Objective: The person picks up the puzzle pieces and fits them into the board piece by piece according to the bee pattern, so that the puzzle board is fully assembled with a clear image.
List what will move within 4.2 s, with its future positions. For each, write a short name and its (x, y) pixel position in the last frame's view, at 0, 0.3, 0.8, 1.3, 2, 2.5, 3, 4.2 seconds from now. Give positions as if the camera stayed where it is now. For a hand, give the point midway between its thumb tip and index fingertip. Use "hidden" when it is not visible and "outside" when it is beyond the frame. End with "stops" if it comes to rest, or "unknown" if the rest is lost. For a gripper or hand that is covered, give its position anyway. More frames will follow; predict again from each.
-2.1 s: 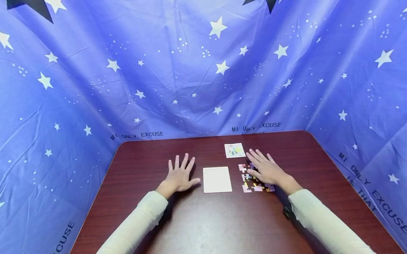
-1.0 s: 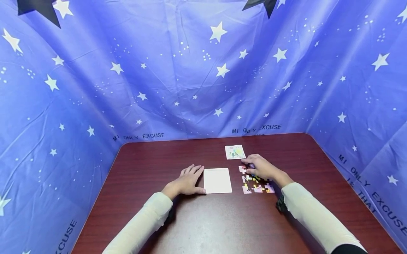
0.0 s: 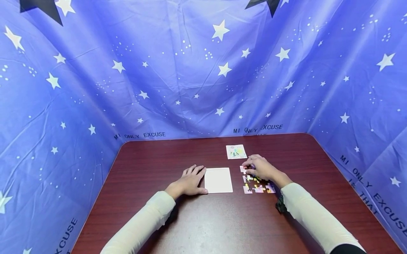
pink corner puzzle piece with red spot: (244, 169) (241, 170) (227, 171) (215, 172) (209, 172) stops
right hand: (247, 170) (244, 170) (230, 172) (218, 173) (213, 175) (213, 175) (214, 172) (249, 166)

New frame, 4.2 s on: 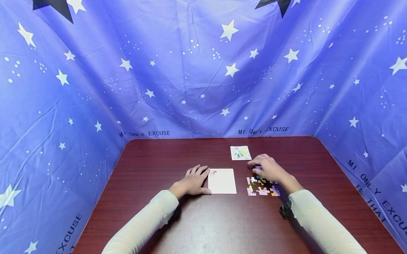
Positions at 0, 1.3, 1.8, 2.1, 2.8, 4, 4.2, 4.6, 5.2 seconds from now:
pink edge puzzle piece: hidden (260, 169) (253, 168) (245, 167) (228, 172) (219, 174) stops
right hand: (254, 168) (263, 169) (257, 168) (249, 169) (232, 173) (223, 175) (223, 175) (223, 175) (233, 171)

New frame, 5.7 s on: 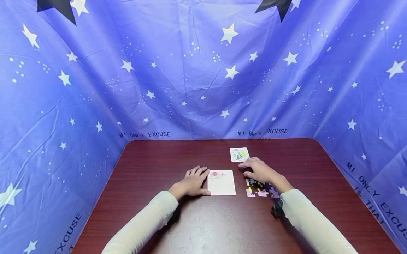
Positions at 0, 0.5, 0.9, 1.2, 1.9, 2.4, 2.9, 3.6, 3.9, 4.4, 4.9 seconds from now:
pink patterned corner puzzle piece: (269, 171) (269, 171) (269, 171) (269, 171) (270, 171) (263, 170) (252, 171) (234, 173) (229, 174) stops
right hand: (245, 171) (261, 168) (270, 168) (272, 171) (272, 171) (266, 170) (255, 171) (237, 174) (231, 175) stops

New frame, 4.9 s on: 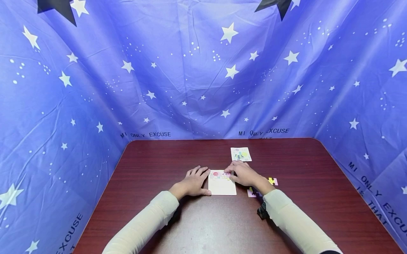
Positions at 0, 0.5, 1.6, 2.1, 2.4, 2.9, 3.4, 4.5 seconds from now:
pale puzzle piece with dark marks: (251, 182) (251, 182) (251, 182) (251, 182) (251, 182) (251, 182) (251, 182) (244, 178)
right hand: (229, 176) (230, 177) (232, 177) (242, 175) (247, 176) (254, 180) (255, 183) (246, 180)

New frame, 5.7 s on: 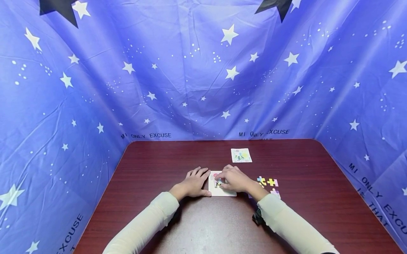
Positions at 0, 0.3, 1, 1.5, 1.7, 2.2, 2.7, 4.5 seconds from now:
right hand: (221, 184) (218, 186) (218, 185) (217, 184) (218, 185) (218, 182) (217, 182) (253, 176)

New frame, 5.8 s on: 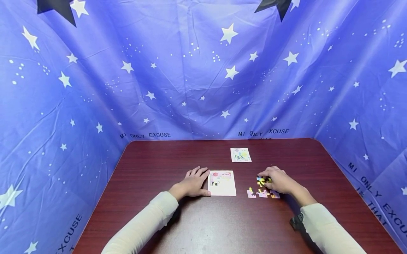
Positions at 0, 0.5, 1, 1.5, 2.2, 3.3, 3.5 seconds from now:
yellow and blue puzzle piece: (261, 181) (257, 178) (243, 176) (231, 177) (223, 181) stops
right hand: (265, 181) (261, 178) (247, 176) (234, 178) (226, 182) stops

